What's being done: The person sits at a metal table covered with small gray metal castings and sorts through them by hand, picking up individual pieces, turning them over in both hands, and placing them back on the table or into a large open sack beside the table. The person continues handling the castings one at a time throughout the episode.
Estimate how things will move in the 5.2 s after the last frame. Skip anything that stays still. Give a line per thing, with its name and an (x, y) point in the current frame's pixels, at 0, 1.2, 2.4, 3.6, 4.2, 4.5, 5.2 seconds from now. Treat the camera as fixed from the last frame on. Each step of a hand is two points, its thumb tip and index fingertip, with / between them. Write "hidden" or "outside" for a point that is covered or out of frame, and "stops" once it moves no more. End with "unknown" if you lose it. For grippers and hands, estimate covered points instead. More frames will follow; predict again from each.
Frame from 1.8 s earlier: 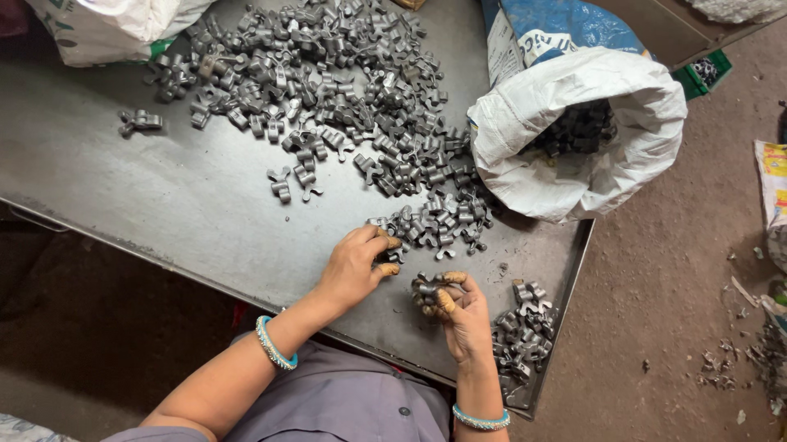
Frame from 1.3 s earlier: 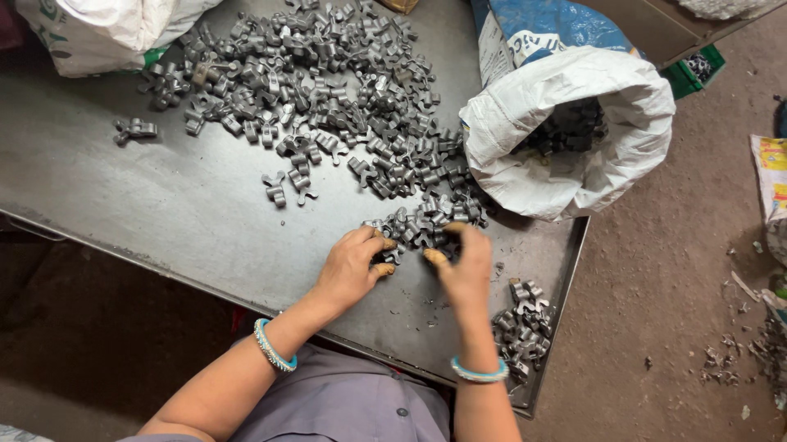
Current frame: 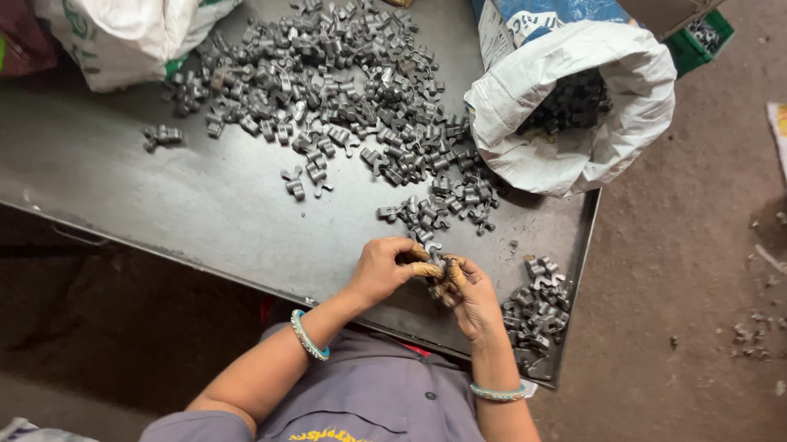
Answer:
left hand: (429, 266)/(423, 254) (433, 277)/(437, 240) (433, 237)/(444, 234) (403, 226)/(412, 184) (403, 229)/(418, 192) (404, 229)/(417, 193) (406, 231)/(412, 197)
right hand: (462, 259)/(454, 253) (456, 257)/(474, 241) (481, 252)/(493, 236) (468, 268)/(483, 246) (472, 250)/(469, 240) (471, 221)/(489, 196) (435, 266)/(457, 248)

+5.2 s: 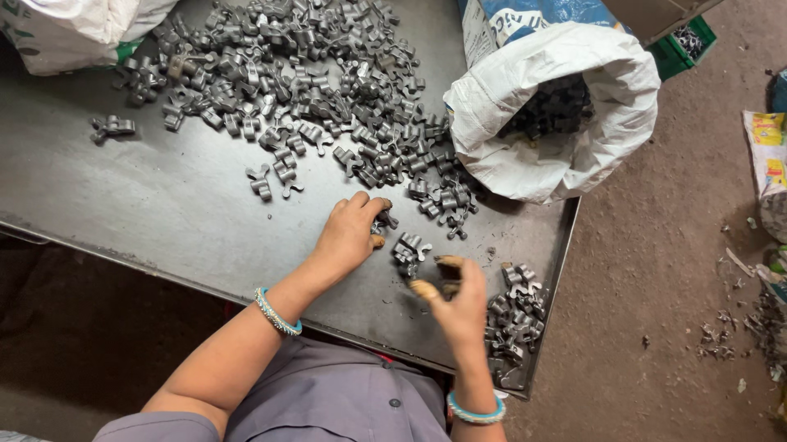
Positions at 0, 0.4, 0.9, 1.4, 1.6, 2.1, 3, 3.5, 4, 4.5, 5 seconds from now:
small gray metal casting: (413, 246) (413, 246) (413, 246) (442, 266) (444, 268) (431, 266) hidden hidden hidden hidden hidden
small gray metal casting: hidden hidden (408, 260) (408, 260) (408, 260) (397, 261) (421, 264) (427, 259) hidden hidden hidden
small gray metal casting: hidden hidden hidden hidden hidden (407, 217) (407, 217) (407, 217) (407, 217) (418, 217) (413, 248)
left hand: (380, 242)/(386, 206) (377, 238)/(387, 206) (380, 241)/(388, 205) (379, 242)/(388, 206) (397, 242)/(404, 207) (417, 275)/(412, 255) (391, 258)/(387, 238) (412, 249)/(413, 251) (381, 219)/(389, 225) (382, 224)/(382, 209) (397, 232)/(398, 234)
right hand: (409, 280)/(433, 262) (412, 280)/(431, 265) (464, 241)/(482, 229) (446, 269)/(451, 256) (447, 275)/(450, 260) (460, 268)/(465, 255) (420, 272)/(432, 253) (442, 258)/(448, 247) (473, 211)/(484, 204) (420, 224)/(432, 207) (438, 235)/(434, 233)

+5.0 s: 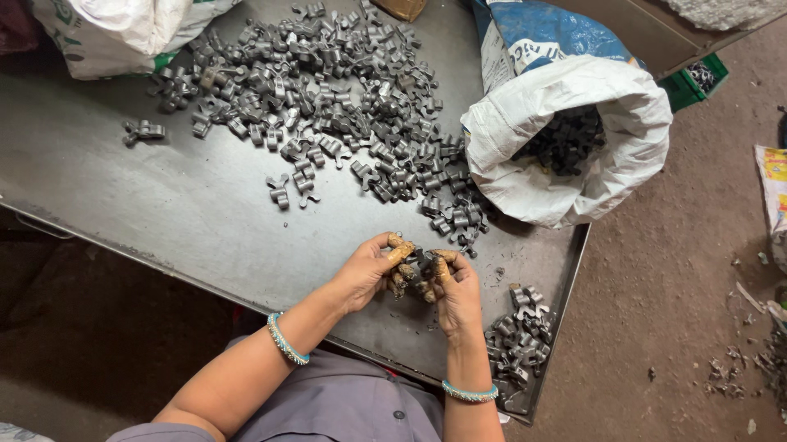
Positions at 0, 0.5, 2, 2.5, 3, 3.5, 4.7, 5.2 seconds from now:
small gray metal casting: hidden hidden (453, 230) (432, 256) hidden hidden hidden hidden
left hand: (406, 247)/(407, 249) (386, 208)/(382, 161) (400, 265)/(394, 185) (420, 266)/(415, 249) (400, 258)/(399, 218) (394, 278)/(416, 227) (403, 281)/(411, 251) (393, 246)/(400, 202)
right hand: (446, 252)/(442, 250) (401, 261)/(425, 238) (454, 235)/(471, 219) (462, 256)/(460, 244) (435, 262)/(450, 233) (438, 277)/(453, 259) (456, 274)/(463, 257) (442, 284)/(439, 268)

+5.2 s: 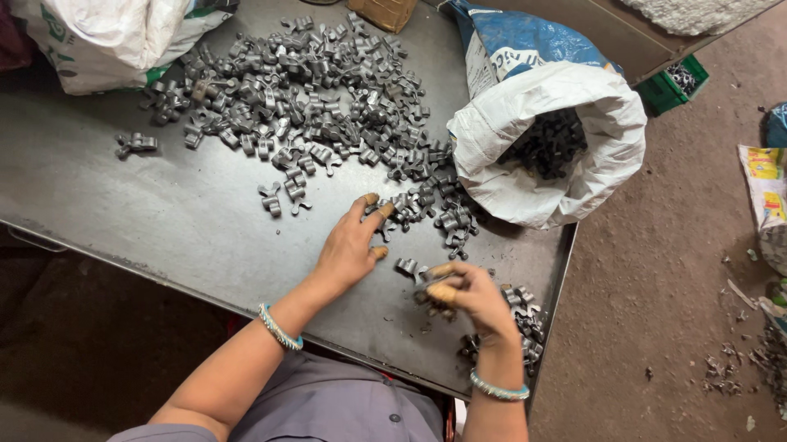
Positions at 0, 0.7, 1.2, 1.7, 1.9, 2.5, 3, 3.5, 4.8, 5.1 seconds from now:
small gray metal casting: hidden hidden hidden (404, 233) (428, 244) (422, 271) (461, 295) hidden hidden hidden
small gray metal casting: hidden hidden hidden hidden hidden (405, 247) (405, 247) (407, 264) (413, 270) hidden
left hand: (383, 251)/(388, 208) (397, 274)/(401, 243) (393, 270)/(395, 258) (379, 270)/(376, 216) (387, 274)/(385, 227) (404, 276)/(402, 261) (406, 278)/(400, 253) (403, 264)/(400, 247) (408, 252)/(406, 258) (410, 207)/(424, 154)
right hand: (432, 286)/(429, 271) (439, 266)/(449, 252) (422, 264)/(423, 250) (428, 250)/(418, 230) (422, 254)/(430, 235) (438, 271)/(438, 260) (480, 308)/(486, 303) (583, 406)/(598, 429) (422, 269)/(428, 255) (479, 233)/(499, 219)

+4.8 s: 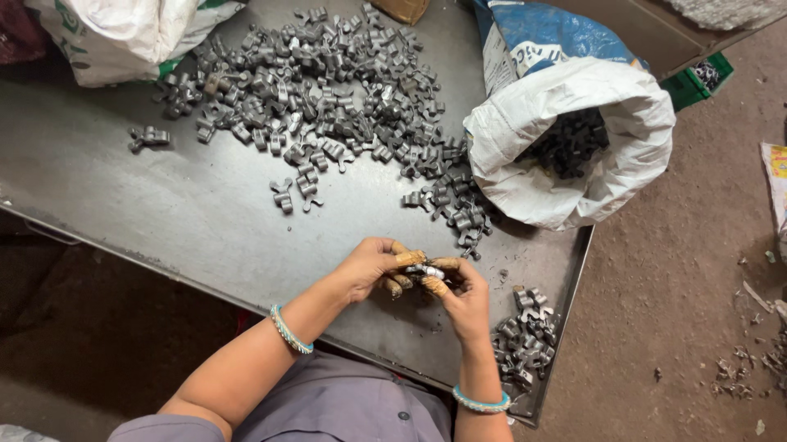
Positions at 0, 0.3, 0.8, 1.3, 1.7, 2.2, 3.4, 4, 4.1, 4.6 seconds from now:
small gray metal casting: hidden (403, 275) (428, 261) (434, 272) (469, 248) hidden hidden hidden hidden hidden
small gray metal casting: hidden hidden hidden (426, 230) (426, 230) (431, 242) (435, 288) hidden hidden hidden
small gray metal casting: hidden hidden hidden hidden hidden hidden (420, 250) (426, 258) (435, 268) (445, 271)
left hand: (418, 252)/(416, 258) (421, 205)/(437, 151) (403, 244)/(416, 198) (420, 282)/(417, 264) (403, 268)/(402, 223) (399, 275)/(413, 234) (404, 274)/(401, 243) (400, 274)/(401, 243) (402, 277)/(405, 240) (401, 281)/(405, 259)
right hand: (432, 269)/(439, 255) (492, 234)/(513, 220) (438, 270)/(452, 260) (458, 276)/(460, 262) (454, 251)/(461, 237) (437, 255)/(437, 246) (444, 277)/(444, 254) (438, 270)/(439, 256) (439, 275)/(446, 259) (446, 284)/(461, 267)

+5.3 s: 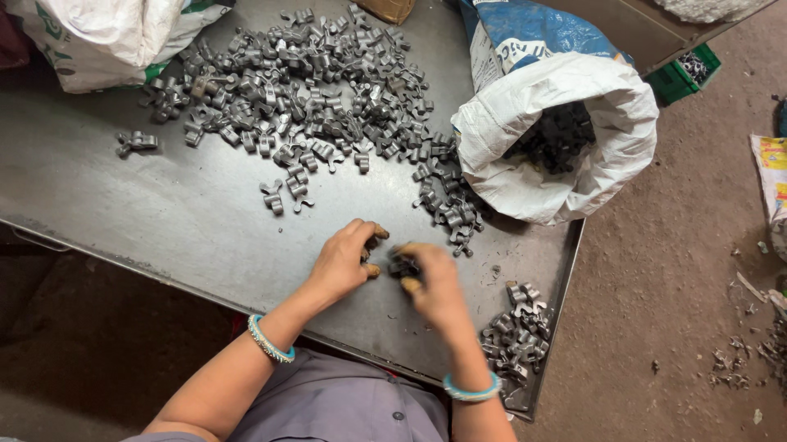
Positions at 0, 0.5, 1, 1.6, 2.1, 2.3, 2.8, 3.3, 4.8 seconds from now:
small gray metal casting: (401, 264) (426, 264) (422, 271) hidden hidden hidden hidden hidden hidden
small gray metal casting: hidden hidden hidden (425, 199) (435, 252) (445, 269) (427, 296) hidden hidden
small gray metal casting: hidden hidden hidden hidden hidden hidden hidden (409, 272) (435, 268)
left hand: (377, 274)/(382, 238) (413, 277)/(413, 254) (393, 265)/(384, 241) (283, 210)/(305, 137) (386, 273)/(385, 206) (413, 284)/(414, 250) (406, 299)/(395, 270) (377, 280)/(384, 224) (396, 283)/(398, 237)
right hand: (417, 285)/(419, 256) (435, 277)/(444, 254) (431, 255)/(439, 251) (421, 214)/(435, 191) (437, 259)/(449, 250) (458, 273)/(461, 261) (431, 279)/(434, 270) (410, 280)/(421, 258) (434, 278)/(449, 267)

